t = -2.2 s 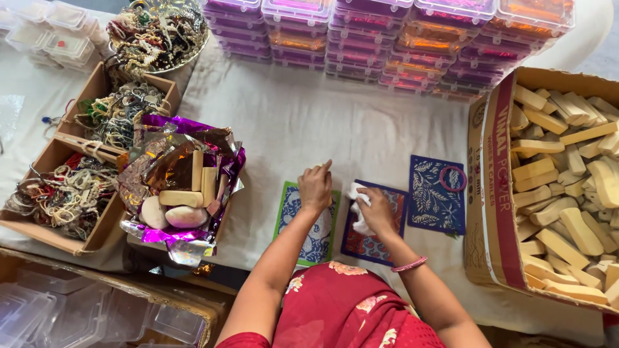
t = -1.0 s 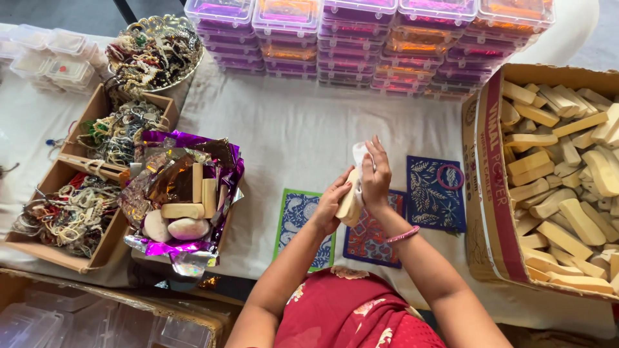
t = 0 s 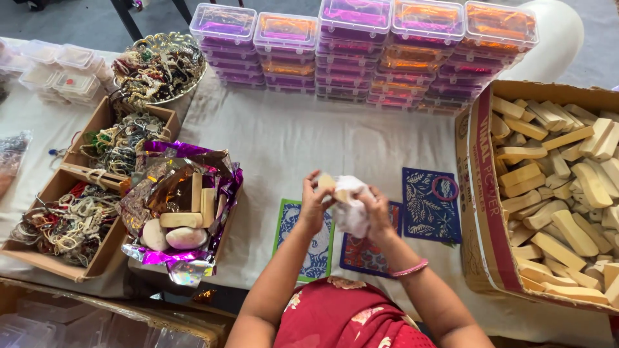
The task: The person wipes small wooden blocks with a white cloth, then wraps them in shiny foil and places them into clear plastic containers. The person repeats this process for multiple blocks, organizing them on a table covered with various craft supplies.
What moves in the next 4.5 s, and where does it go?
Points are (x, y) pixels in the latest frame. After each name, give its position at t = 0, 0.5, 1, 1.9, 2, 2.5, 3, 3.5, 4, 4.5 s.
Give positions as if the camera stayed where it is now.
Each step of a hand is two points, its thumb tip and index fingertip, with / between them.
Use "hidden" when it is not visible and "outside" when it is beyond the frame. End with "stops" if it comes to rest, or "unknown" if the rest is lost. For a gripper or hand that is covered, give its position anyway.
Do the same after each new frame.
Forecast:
white cloth: (352, 205) (335, 188) (342, 181) (353, 177) (359, 176) (355, 198) (351, 199) (348, 198) (346, 192) (387, 188)
pair of small wooden blocks: (332, 188) hidden hidden hidden (356, 211) (343, 192) (350, 196) (356, 200) (362, 203) (361, 202)
left hand: (331, 188)/(318, 171) (329, 179)/(347, 176) (326, 180)/(346, 172) (346, 186)/(359, 182) (355, 192)/(362, 181) (343, 187)/(332, 168) (342, 221)/(331, 202) (331, 217)/(332, 205) (334, 217)/(332, 202) (362, 213)/(360, 189)
right hand: (359, 195)/(355, 188) (348, 205)/(349, 181) (352, 194)/(350, 178) (355, 182)/(357, 170) (372, 168)/(365, 167) (351, 202)/(355, 185) (348, 218)/(341, 206) (336, 221)/(335, 204) (338, 217)/(337, 201) (392, 189)/(394, 180)

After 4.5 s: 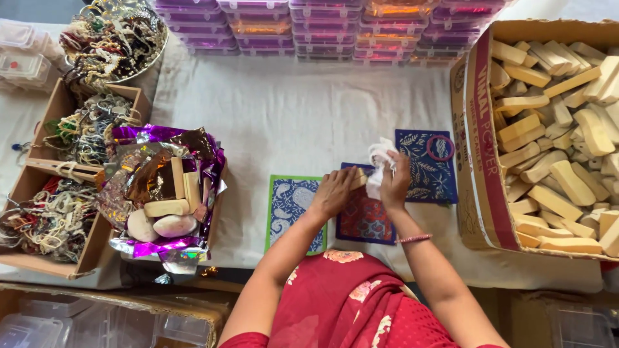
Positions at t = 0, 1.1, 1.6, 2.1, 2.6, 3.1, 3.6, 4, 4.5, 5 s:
white cloth: (381, 164) (365, 154) (368, 161) (359, 191) (364, 181) (371, 174) (369, 178) (374, 188) (370, 184) (392, 185)
pair of small wooden blocks: (355, 180) (354, 188) (360, 184) (343, 189) (344, 194) (350, 189) (343, 193) (349, 189) (350, 191) (361, 188)
left hand: (356, 192)/(353, 167) (349, 174)/(364, 172) (359, 177)/(364, 163) (347, 201)/(336, 182) (342, 206)/(334, 186) (346, 205)/(335, 185) (339, 206)/(329, 171) (343, 204)/(325, 170) (344, 203)/(330, 171) (360, 209)/(356, 172)
right hand: (386, 165)/(389, 155) (364, 147)/(368, 138) (384, 141)/(374, 145) (361, 203)/(351, 182) (351, 193)/(357, 171) (362, 176)/(371, 161) (352, 191)/(347, 173) (376, 170)/(375, 164) (375, 176)/(381, 171) (391, 195)/(392, 182)

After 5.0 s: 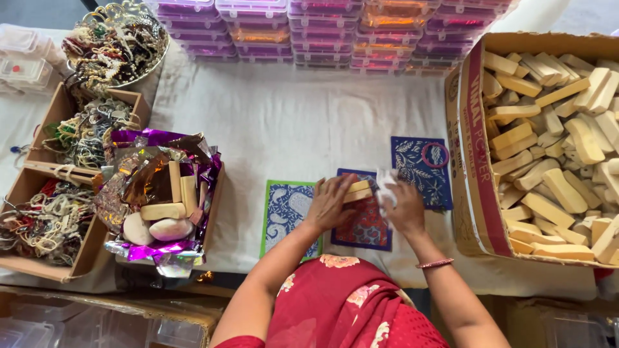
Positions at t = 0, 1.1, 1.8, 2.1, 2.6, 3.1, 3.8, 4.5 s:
white cloth: (387, 188) (355, 213) (378, 184) (364, 188) (364, 181) (384, 217) (352, 190) (356, 191)
pair of small wooden blocks: (356, 190) (341, 173) (352, 197) (355, 195) (359, 191) (362, 188) (365, 172) (347, 179)
left hand: (355, 211)/(351, 175) (339, 176)/(329, 156) (349, 209)/(342, 184) (340, 208)/(339, 186) (343, 197)/(335, 170) (354, 198)/(363, 178) (343, 189)/(356, 180) (355, 190)/(360, 193)
right hand: (386, 198)/(387, 185) (355, 196)/(356, 174) (359, 192)/(362, 176) (345, 198)/(349, 180) (343, 192)/(346, 174) (371, 227)/(372, 213) (341, 205)/(343, 185) (364, 168)/(360, 155)

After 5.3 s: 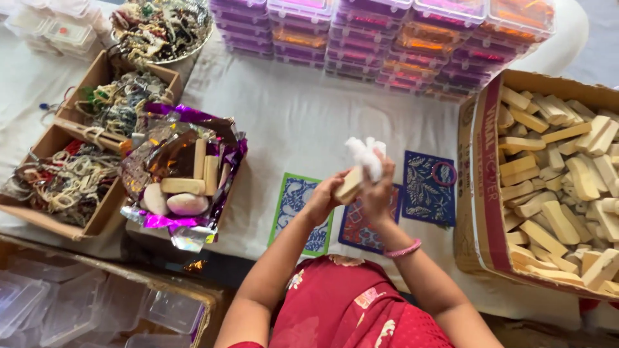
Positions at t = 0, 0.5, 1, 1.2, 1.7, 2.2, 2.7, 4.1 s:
white cloth: (367, 157) (360, 155) (369, 172) (328, 189) (331, 188) (384, 169) (367, 144) (343, 174)
pair of small wooden blocks: (350, 184) (363, 185) (332, 183) (323, 175) (319, 165) (364, 183) (360, 182) hidden
left hand: (341, 179)/(354, 171) (356, 191)/(351, 171) (319, 167)/(322, 152) (315, 169)/(319, 155) (310, 158)/(314, 148) (358, 189)/(358, 168) (354, 180)/(362, 169) (327, 165)/(346, 158)
right hand: (361, 168)/(371, 156) (381, 149)/(375, 142) (373, 172)/(377, 165) (326, 197)/(325, 178) (332, 203)/(332, 186) (379, 164)/(377, 156) (367, 147)/(364, 145) (329, 189)/(329, 167)

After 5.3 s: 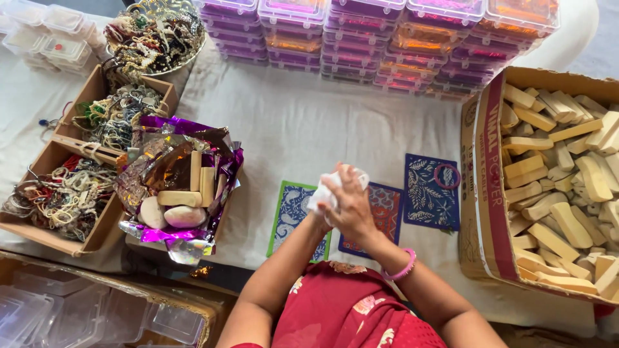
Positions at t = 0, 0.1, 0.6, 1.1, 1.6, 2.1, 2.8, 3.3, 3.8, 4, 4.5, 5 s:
white cloth: (335, 190) (341, 176) (344, 195) (353, 188) (358, 191) (395, 113) stops
pair of small wooden blocks: hidden (345, 209) (330, 177) (338, 184) (345, 191) (353, 198) (348, 201) (348, 201) (360, 200) (358, 196) (360, 193) (362, 174)
silver and copper foil sheet: (169, 166) (169, 166) (169, 166) (169, 166) (169, 166) (169, 166) (171, 156) (153, 119) (315, 180) (317, 176) (318, 179) (326, 168)
left hand: (342, 180)/(352, 177) (344, 180)/(356, 177) (330, 177)/(318, 159) (337, 204)/(334, 184) (334, 204)/(335, 186) (337, 209)/(333, 177) (162, 164)/(163, 162) (173, 125)/(169, 127) (345, 192)/(343, 187) (310, 175)/(316, 157) (309, 185)/(308, 172) (325, 186)/(325, 184)
right hand: (317, 200)/(324, 180) (345, 168)/(350, 158) (343, 210)/(342, 185) (335, 199)/(339, 180) (345, 208)/(338, 190) (359, 174)/(358, 152) (347, 213)/(347, 190) (348, 213)/(348, 190) (363, 205)/(365, 189) (364, 201)/(368, 188) (357, 209)/(365, 182) (358, 181)/(364, 165)

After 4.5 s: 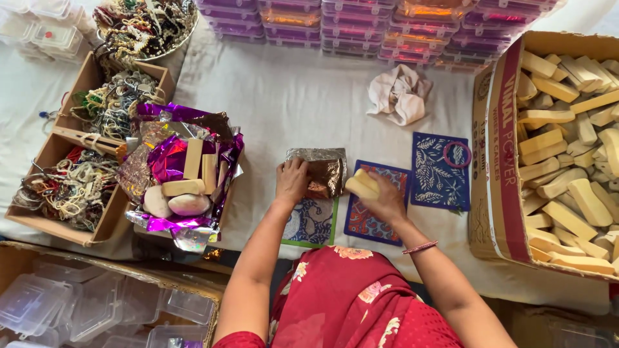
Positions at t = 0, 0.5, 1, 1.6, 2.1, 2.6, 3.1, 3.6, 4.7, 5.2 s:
pair of small wooden blocks: (363, 185) (363, 166) (342, 186) (342, 190) (331, 196) (329, 191) (338, 190) (336, 187) (339, 185) hidden
silver and copper foil sheet: (317, 172) (323, 163) (322, 188) (324, 186) (324, 186) (324, 186) (328, 177) (329, 167) (328, 162) (325, 161)
left hand: (310, 178)/(308, 164) (325, 179)/(325, 178) (327, 208)/(313, 171) (325, 207)/(323, 193) (327, 210)/(322, 196) (325, 215)/(321, 161) (329, 205)/(329, 187) (330, 204)/(325, 188) (323, 184)/(323, 179) (332, 178)/(327, 179)
right hand: (359, 202)/(367, 173) (359, 173)/(365, 155) (349, 178)/(337, 184) (346, 185)/(350, 166) (336, 191)/(331, 182) (339, 201)/(329, 182) (351, 228)/(351, 203) (353, 190)/(358, 188) (352, 179)/(357, 179) (360, 173)/(360, 166)

